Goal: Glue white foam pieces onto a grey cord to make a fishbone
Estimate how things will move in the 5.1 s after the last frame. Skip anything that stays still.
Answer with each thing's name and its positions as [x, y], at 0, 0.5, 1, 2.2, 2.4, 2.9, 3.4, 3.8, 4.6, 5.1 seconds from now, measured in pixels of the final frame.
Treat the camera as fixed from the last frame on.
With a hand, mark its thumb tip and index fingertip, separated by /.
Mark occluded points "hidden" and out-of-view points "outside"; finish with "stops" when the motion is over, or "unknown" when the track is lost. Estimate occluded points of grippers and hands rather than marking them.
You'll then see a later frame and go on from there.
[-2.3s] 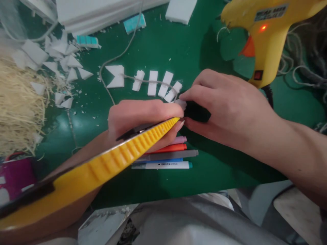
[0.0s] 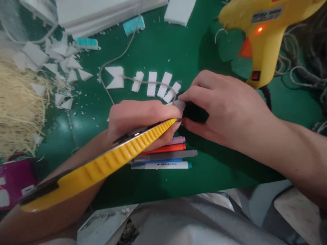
yellow utility knife: [105, 163] [101, 161] hidden [103, 160] [98, 158] [98, 158] [101, 160] [81, 163] [61, 168] [73, 165]
white foam fishbone on grey cord: [158, 84] [158, 84] [159, 84] [159, 83] [158, 83] [158, 83] [158, 83] [158, 84] [171, 81] [172, 80]
left hand: [165, 126]/[181, 120] [178, 125]/[184, 123] unknown
right hand: [184, 114]/[181, 106] [183, 114]/[181, 106] [184, 117]/[183, 106] [184, 116]/[183, 107] [184, 115]/[183, 107] [183, 116]/[182, 107] [185, 115]/[182, 107] [184, 117]/[183, 107] [177, 125]/[183, 117] [180, 120]/[171, 121]

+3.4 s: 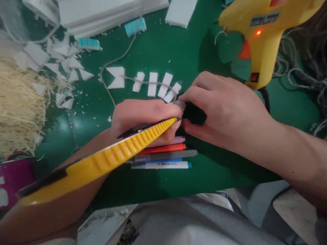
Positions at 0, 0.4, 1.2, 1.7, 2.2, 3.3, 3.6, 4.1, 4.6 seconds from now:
yellow utility knife: [102, 159] [83, 161] [64, 166] [75, 163] [81, 148] [92, 158] [87, 158] [91, 160] [88, 161]
white foam fishbone on grey cord: [159, 84] [159, 84] [172, 81] [173, 81] [174, 82] stops
left hand: [171, 129]/[181, 124] [161, 118]/[172, 112] [151, 123]/[160, 123] [159, 124]/[168, 129] [161, 119]/[170, 118] [163, 123]/[171, 123] [164, 123]/[171, 122] [167, 124]/[173, 122] [166, 126]/[171, 125]
right hand: [186, 116]/[182, 107] [184, 117]/[183, 107] [178, 125]/[183, 117] [180, 120]/[171, 121] [180, 120]/[171, 111] [179, 117]/[172, 113] [178, 116]/[172, 111] [179, 118]/[169, 114] [181, 117]/[172, 121]

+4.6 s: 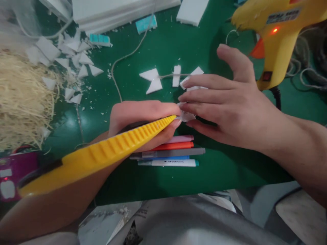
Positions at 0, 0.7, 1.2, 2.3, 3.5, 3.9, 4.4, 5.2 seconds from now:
yellow utility knife: [100, 154] [107, 156] [96, 155] [98, 149] [98, 149] [98, 154] [96, 155] hidden
pink marker: [176, 139] [176, 139] [176, 139] [176, 139] [177, 136] [184, 135] stops
left hand: [176, 122]/[180, 122] [172, 123]/[177, 118] [170, 120]/[177, 117] [176, 115]/[182, 118] [178, 116]/[177, 122] [173, 117]/[176, 120] [165, 122]/[174, 116] unknown
right hand: [190, 114]/[180, 118] [187, 113]/[181, 116] [189, 115]/[179, 113] [189, 113]/[176, 112] [190, 113]/[175, 109] [187, 114]/[178, 112] stops

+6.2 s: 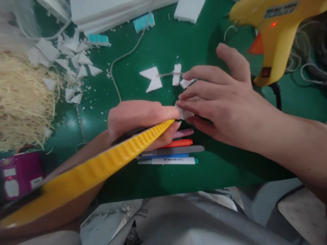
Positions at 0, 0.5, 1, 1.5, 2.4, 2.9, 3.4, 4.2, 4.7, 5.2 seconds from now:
yellow utility knife: [95, 170] [94, 159] [92, 156] [95, 94] [88, 81] [87, 65] [104, 57] [122, 53] [129, 53] [125, 52]
left hand: [169, 126]/[177, 117] [175, 123]/[182, 122] [176, 124]/[182, 123] [175, 116]/[179, 111] [179, 112]/[170, 110] [179, 104]/[161, 103] [186, 106]/[164, 107] [185, 104]/[168, 104] [184, 104]/[170, 104] [189, 105]/[169, 106]

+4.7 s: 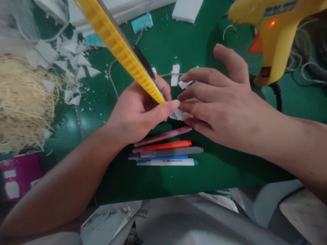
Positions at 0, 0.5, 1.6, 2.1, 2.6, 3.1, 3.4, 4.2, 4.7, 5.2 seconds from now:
yellow utility knife: [125, 54] [121, 53] [126, 55] [114, 53] [121, 54] [113, 51] [122, 52] [116, 52] [130, 52] [137, 51]

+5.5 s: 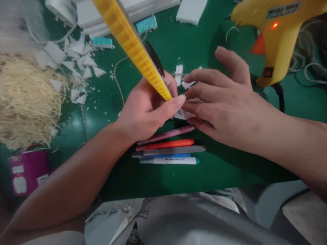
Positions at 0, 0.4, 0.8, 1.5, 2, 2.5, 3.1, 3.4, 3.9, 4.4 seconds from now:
yellow utility knife: [137, 51] [144, 53] [120, 54] [84, 85] [85, 97] [90, 128] [96, 130] [103, 137] [100, 140] [101, 139]
left hand: [194, 101]/[173, 101] [195, 103]/[173, 102] [198, 108]/[174, 101] [184, 100]/[173, 103] [185, 109]/[178, 112] [172, 115]/[173, 114] [175, 120]/[178, 120] [181, 121]/[182, 121] [182, 122]/[178, 118] [186, 128]/[178, 121]

